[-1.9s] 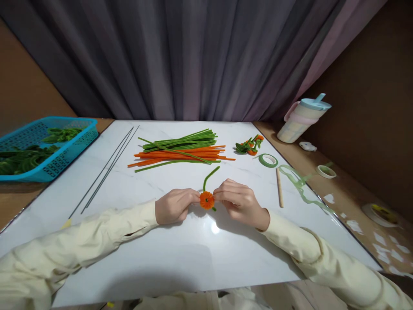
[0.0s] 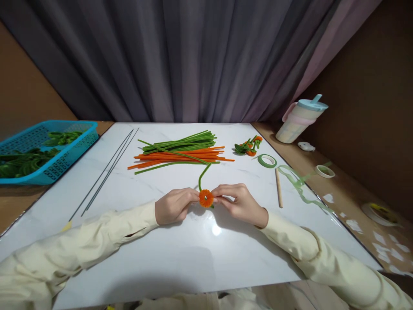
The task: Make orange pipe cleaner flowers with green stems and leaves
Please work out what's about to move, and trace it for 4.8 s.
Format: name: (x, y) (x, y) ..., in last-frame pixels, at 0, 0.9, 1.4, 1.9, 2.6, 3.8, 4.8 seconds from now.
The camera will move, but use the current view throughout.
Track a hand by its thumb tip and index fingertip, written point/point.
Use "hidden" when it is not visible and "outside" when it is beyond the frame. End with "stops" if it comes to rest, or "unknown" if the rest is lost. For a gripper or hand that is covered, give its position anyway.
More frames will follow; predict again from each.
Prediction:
orange pipe cleaner flower with green stem: (206, 198) (207, 197) (206, 193) (208, 196) (206, 194) (206, 190) (206, 177)
left hand: (188, 200)/(203, 202) (190, 197)/(203, 200) (195, 194)/(203, 194) (199, 200)/(205, 199) (198, 199)/(203, 198) (197, 191)/(203, 196) (200, 173)/(203, 178)
right hand: (213, 197)/(209, 202) (223, 198)/(214, 206) (216, 196)/(211, 200) (219, 194)/(215, 203) (218, 194)/(216, 203) (212, 187)/(212, 197) (207, 181)/(210, 186)

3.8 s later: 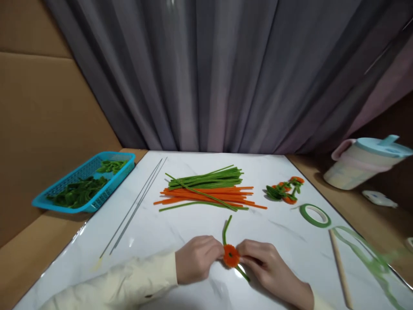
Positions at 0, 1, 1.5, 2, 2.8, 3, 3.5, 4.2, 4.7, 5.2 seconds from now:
orange pipe cleaner flower with green stem: (230, 256) (230, 233) (229, 229) (226, 232) (230, 226) (230, 226) (230, 230) (231, 234) (230, 230) (229, 229)
left hand: (220, 256)/(227, 264) (224, 228)/(227, 235) (218, 224)/(225, 229) (211, 228)/(222, 231) (222, 226)/(227, 223) (223, 227)/(228, 225) (221, 232)/(225, 235) (221, 236)/(224, 240) (221, 232)/(227, 235) (220, 232)/(227, 233)
right hand: (239, 255)/(238, 268) (232, 239)/(235, 243) (237, 229)/(235, 240) (244, 232)/(232, 239) (247, 230)/(235, 234) (248, 230)/(236, 235) (246, 234)/(236, 238) (248, 235)/(240, 242) (242, 231)/(237, 237) (236, 231)/(233, 234)

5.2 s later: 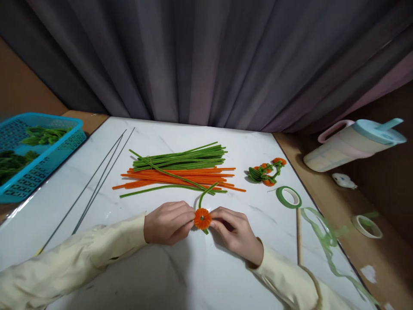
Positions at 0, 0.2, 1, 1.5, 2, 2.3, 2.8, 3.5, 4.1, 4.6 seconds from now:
left hand: (191, 223)/(199, 224) (191, 223)/(199, 225) (191, 224)/(198, 227) (199, 216)/(202, 211) (204, 220)/(200, 214) (205, 221)/(199, 217) (206, 222)/(201, 217) (205, 222)/(203, 216) (200, 217)/(203, 209) (203, 214)/(206, 207)
right hand: (210, 220)/(206, 222) (210, 221)/(204, 225) (216, 225)/(207, 231) (218, 223)/(208, 229) (216, 225)/(207, 231) (216, 227)/(207, 233) (211, 228)/(206, 229) (214, 225)/(211, 229) (216, 221)/(212, 216) (225, 234)/(221, 221)

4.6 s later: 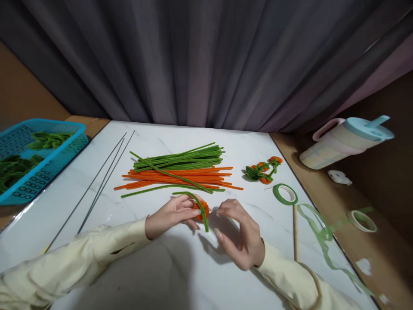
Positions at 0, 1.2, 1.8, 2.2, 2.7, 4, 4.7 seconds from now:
orange pipe cleaner flower with green stem: (201, 209) (201, 220) (200, 218) (202, 216) (204, 223) (200, 212) (200, 219)
left hand: (201, 211)/(204, 204) (203, 222)/(206, 213) (205, 217)/(205, 213) (205, 220)/(204, 210) (204, 229)/(204, 218) (199, 205)/(204, 203) (202, 212)/(199, 215)
right hand: (222, 229)/(217, 216) (201, 225)/(199, 219) (210, 217)/(206, 224) (216, 220)/(208, 216) (216, 217)/(214, 226) (213, 220)/(208, 214) (217, 225)/(202, 226)

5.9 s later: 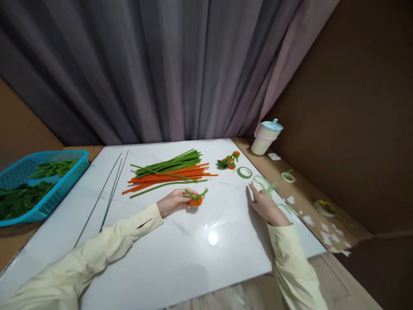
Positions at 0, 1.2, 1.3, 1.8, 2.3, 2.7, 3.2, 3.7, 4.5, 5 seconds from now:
orange pipe cleaner flower with green stem: (197, 200) (187, 214) (187, 217) (189, 221) (190, 221) (190, 223) (190, 217) (190, 219) (189, 223) (189, 226)
wooden stick tool: hidden (190, 233) (191, 235) (199, 235) (205, 233) (203, 237) (244, 224) (218, 239) (210, 257) (211, 250)
left hand: (194, 198)/(197, 194) (189, 214)/(188, 209) (189, 215)/(189, 210) (191, 218)/(194, 214) (195, 224)/(196, 215) (192, 224)/(196, 219) (193, 221)/(193, 211) (189, 224)/(192, 213) (189, 227)/(193, 221) (190, 229)/(194, 223)
right hand: (255, 201)/(248, 187) (185, 227)/(186, 227) (185, 226)/(187, 227) (199, 223)/(201, 226) (198, 218)/(206, 224) (196, 223)/(202, 228) (219, 211)/(211, 215) (210, 220)/(206, 207) (195, 233)/(190, 215) (195, 234)/(189, 221)

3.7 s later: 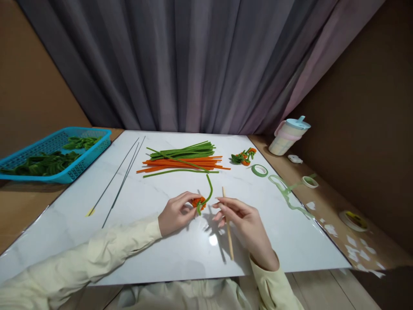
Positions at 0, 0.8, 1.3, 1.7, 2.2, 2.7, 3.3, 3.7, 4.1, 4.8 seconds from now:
orange pipe cleaner flower with green stem: (199, 203) (198, 207) (198, 209) (201, 213) (201, 210) (203, 213) (203, 218) stops
wooden stick tool: (228, 226) (217, 243) (219, 237) (218, 228) (234, 215) (224, 218) (217, 215) (224, 210) (225, 209) (220, 224)
left hand: (199, 207)/(202, 199) (198, 211)/(202, 206) (199, 212)/(203, 208) (198, 215)/(203, 209) (203, 212)/(206, 206) (204, 218)/(204, 207) (205, 230)/(208, 214) (207, 232)/(211, 211) (204, 234)/(209, 208) (201, 224)/(208, 211)
right hand: (221, 205)/(217, 193) (204, 215)/(200, 200) (204, 217)/(197, 206) (207, 214)/(200, 206) (220, 216)/(216, 204) (220, 215)/(212, 218) (209, 215)/(204, 213) (213, 210)/(211, 216) (213, 210)/(211, 215) (214, 225)/(210, 231)

